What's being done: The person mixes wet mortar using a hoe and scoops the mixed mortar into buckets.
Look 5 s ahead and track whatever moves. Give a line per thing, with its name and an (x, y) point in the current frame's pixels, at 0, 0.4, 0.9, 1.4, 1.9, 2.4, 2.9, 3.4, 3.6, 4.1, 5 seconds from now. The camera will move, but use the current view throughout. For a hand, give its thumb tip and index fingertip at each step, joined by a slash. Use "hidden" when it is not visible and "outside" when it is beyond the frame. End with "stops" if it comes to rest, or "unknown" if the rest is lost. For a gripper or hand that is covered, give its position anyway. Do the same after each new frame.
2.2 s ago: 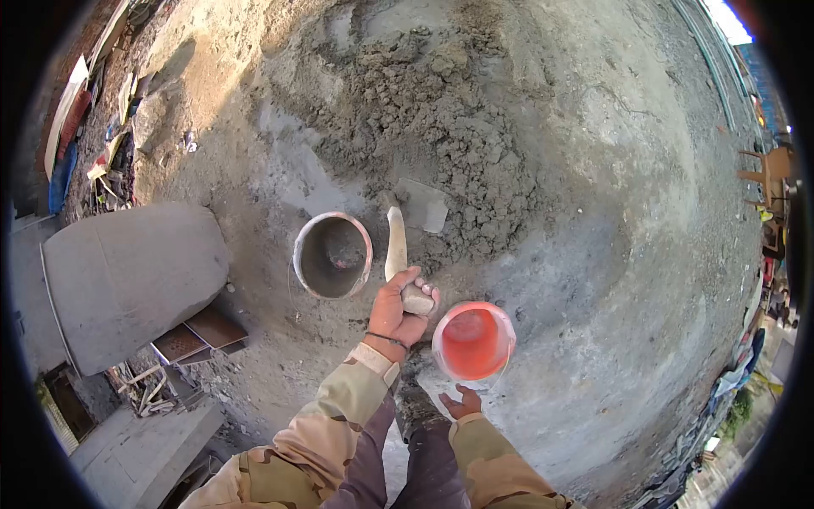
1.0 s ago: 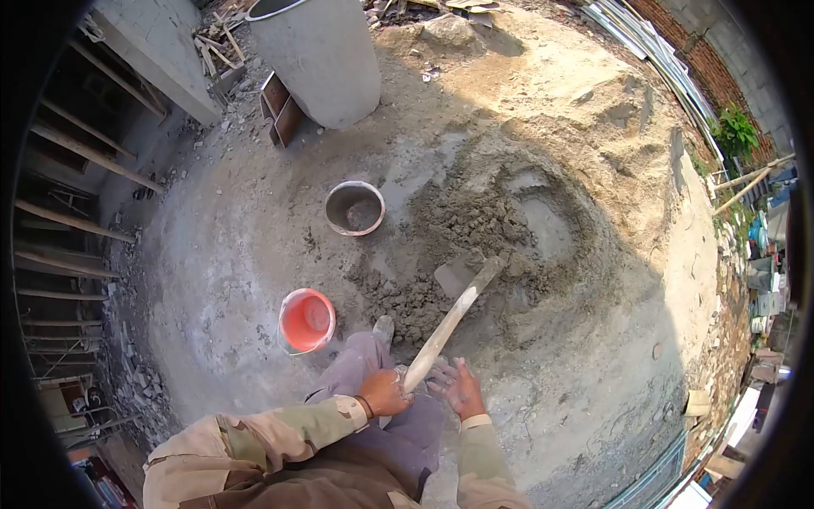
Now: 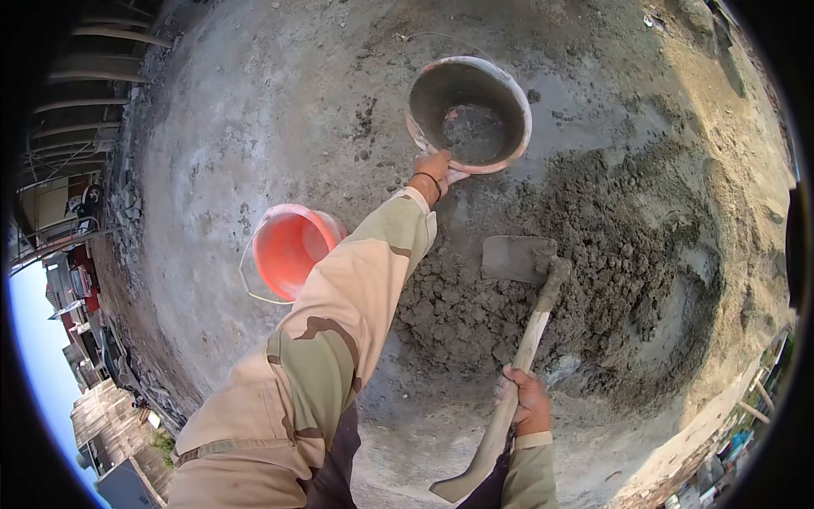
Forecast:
wooden-handled hoe: (529, 344) (526, 345) (557, 240) (556, 180) (529, 389) (460, 232) (531, 398) (665, 363) (650, 317) (505, 408) (610, 376)
mortar-coated grey-pink bucket: (468, 117) (333, 111) (328, 125) stops
left hand: (451, 145)/(446, 153) (324, 149)/(330, 152) (487, 442)/(489, 358) (531, 327)/(519, 300) outside/(475, 506) (478, 393)/(461, 375) outside (525, 486)/(529, 466) (554, 455)/(547, 439) (336, 493)/(345, 475) (504, 463)/(508, 440)
right hand: (507, 369)/(507, 371) (500, 377)/(503, 374) (539, 246)/(540, 258) (555, 172)/(546, 191) (511, 405)/(507, 419) (458, 231)/(457, 247) (520, 408)/(520, 419) (653, 379)/(653, 372) (636, 308)/(639, 309) (477, 408)/(484, 407) (603, 359)/(594, 362)

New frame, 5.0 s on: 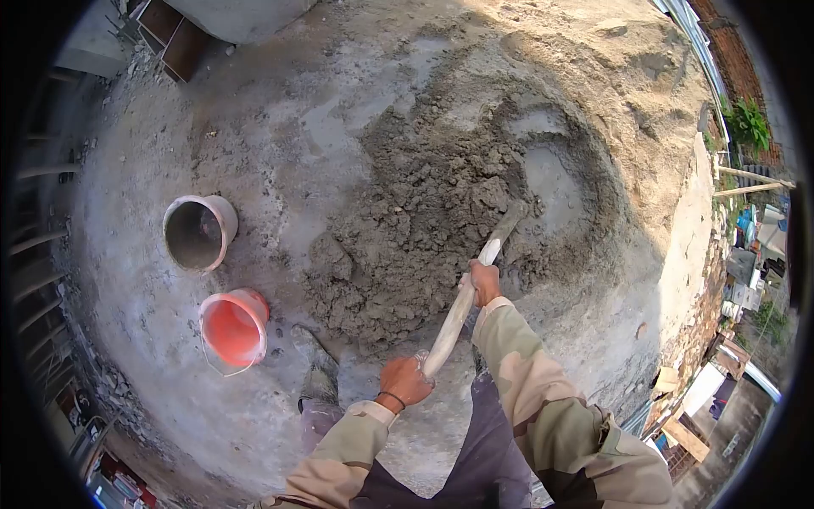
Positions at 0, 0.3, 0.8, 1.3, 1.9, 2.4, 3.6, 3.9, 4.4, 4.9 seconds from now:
wooden-handled hoe: (481, 267) (401, 307) (305, 127) (367, 252) (322, 264) (359, 316) (304, 364) (357, 329) (440, 319) (400, 303)
left hand: (430, 382)/(423, 362) (371, 434)/(365, 420) (330, 228)/(321, 222) (413, 379)/(400, 375) (393, 391)/(378, 381) (469, 392)/(456, 391) (408, 363)/(407, 366) (479, 318)/(480, 315) (582, 387)/(575, 394) (417, 440)/(409, 428)
right hand: (471, 258)/(471, 265) (381, 319)/(391, 317) (312, 113)/(311, 124) (364, 261)/(374, 274) (314, 285)/(326, 296) (359, 331)/(376, 337) (305, 377)/(320, 372) (366, 342)/(383, 333) (448, 355)/(455, 346) (389, 308)/(398, 304)

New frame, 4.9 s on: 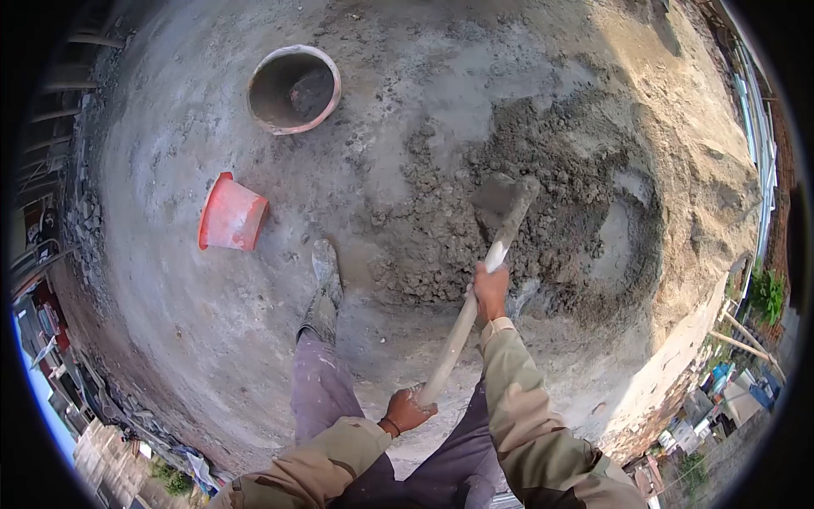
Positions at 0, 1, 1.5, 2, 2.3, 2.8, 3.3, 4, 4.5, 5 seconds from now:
wooden-handled hoe: (491, 263) (420, 331) (551, 203) (495, 233) (455, 280) (489, 90) (475, 176) (445, 148) (455, 260) (470, 311)
left hand: (434, 408)/(428, 393) (289, 403)/(284, 394) (493, 350)/(481, 338) (475, 368)/(453, 360) (336, 406)/(336, 391) (425, 201)/(418, 181) (465, 319)/(447, 313) (429, 308)/(414, 290) (510, 385)/(501, 391) (368, 422)/(368, 406)
right hand: (477, 263)/(484, 264) (401, 324)/(403, 325) (538, 202)/(540, 205) (480, 235)/(482, 240) (433, 278)/(442, 280) (490, 70)/(487, 78) (465, 176)/(466, 190) (435, 148)/(434, 161) (444, 270)/(451, 279) (463, 294)/(462, 297)

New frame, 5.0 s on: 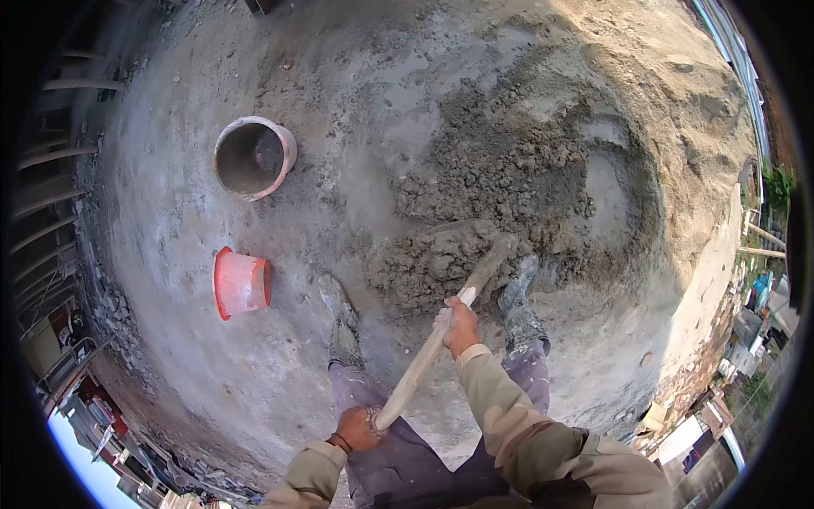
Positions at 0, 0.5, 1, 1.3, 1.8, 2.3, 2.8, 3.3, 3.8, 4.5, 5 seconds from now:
wooden-handled hoe: (455, 312) (543, 287) (443, 318) (498, 316) (535, 269) (414, 337) (392, 322) (428, 234) (399, 104) (452, 301) (360, 184)
left hand: (385, 430)/(384, 416) (427, 373)/(428, 354) (325, 426)/(326, 412) (369, 386)/(372, 372) (467, 364)/(457, 346) (299, 388)/(300, 381) (292, 401)/(288, 393) (428, 409)/(421, 402) (408, 201)/(404, 197) (461, 432)/(453, 424) (400, 297)/(390, 293)
right hand: (446, 298)/(447, 300) (543, 268)/(542, 277) (426, 311)/(430, 315) (493, 306)/(495, 308) (522, 260)/(521, 264) (398, 330)/(402, 328) (371, 317)/(376, 317) (401, 254)/(407, 249) (404, 94)/(405, 103) (437, 316)/(444, 317) (359, 178)/(365, 191)

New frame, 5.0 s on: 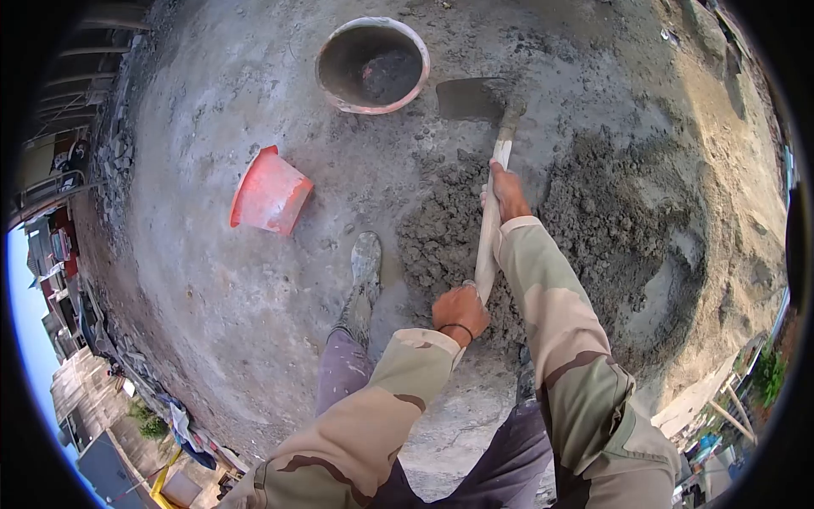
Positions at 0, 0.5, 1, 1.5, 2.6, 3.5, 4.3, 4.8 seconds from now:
wooden-handled hoe: (499, 167) (520, 314) (477, 349) (385, 287) (635, 265) (523, 381) (594, 315) (579, 336)
left hand: (481, 312)/(469, 302) (547, 438)/(531, 436) (522, 462)/(507, 451) (501, 320)/(497, 326) (617, 431)/(605, 423) (419, 470)/(412, 456) (568, 445)/(546, 436) (473, 448)/(468, 433)
right hand: (493, 159)/(488, 175) (506, 323)/(512, 323) (453, 379)/(463, 371) (378, 285)/(398, 286) (621, 306)/(622, 294) (505, 397)/(510, 391) (573, 311)/(570, 317) (559, 350)/(562, 348)

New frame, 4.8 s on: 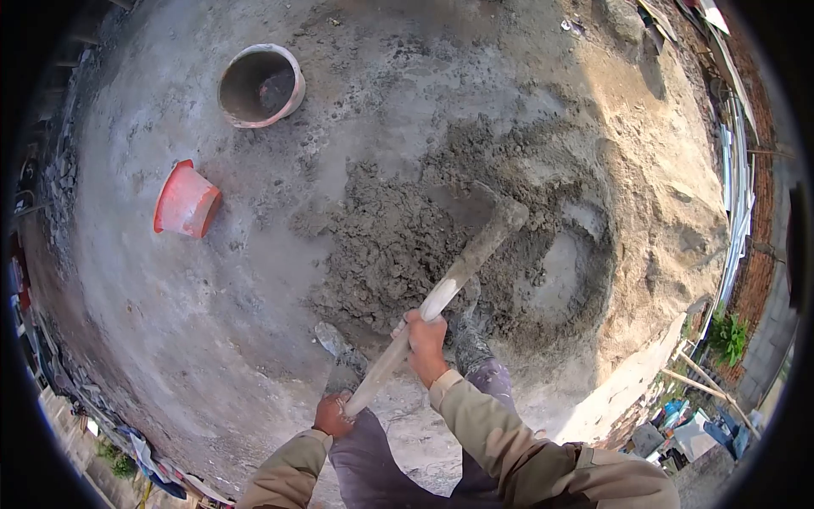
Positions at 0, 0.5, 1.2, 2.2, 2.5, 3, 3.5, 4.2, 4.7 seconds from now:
wooden-handled hoe: (436, 300) (501, 130) (407, 318) (422, 307) (559, 257) (451, 281) (402, 325) (477, 313) (363, 356)
left hand: (357, 414)/(350, 399) (500, 222)/(483, 217) (360, 449)/(351, 432) (417, 436)/(408, 427) (502, 408)/(494, 391) (387, 379)/(376, 364) (293, 412)/(295, 398) (395, 384)/(392, 367) (266, 393)/(265, 386)
right hand: (408, 311)/(414, 310) (494, 127)/(496, 130) (392, 324)/(394, 325) (404, 316)/(407, 318) (538, 264)/(544, 268) (438, 279)/(439, 284) (372, 331)/(376, 331) (469, 303)/(466, 307) (338, 354)/(342, 353)

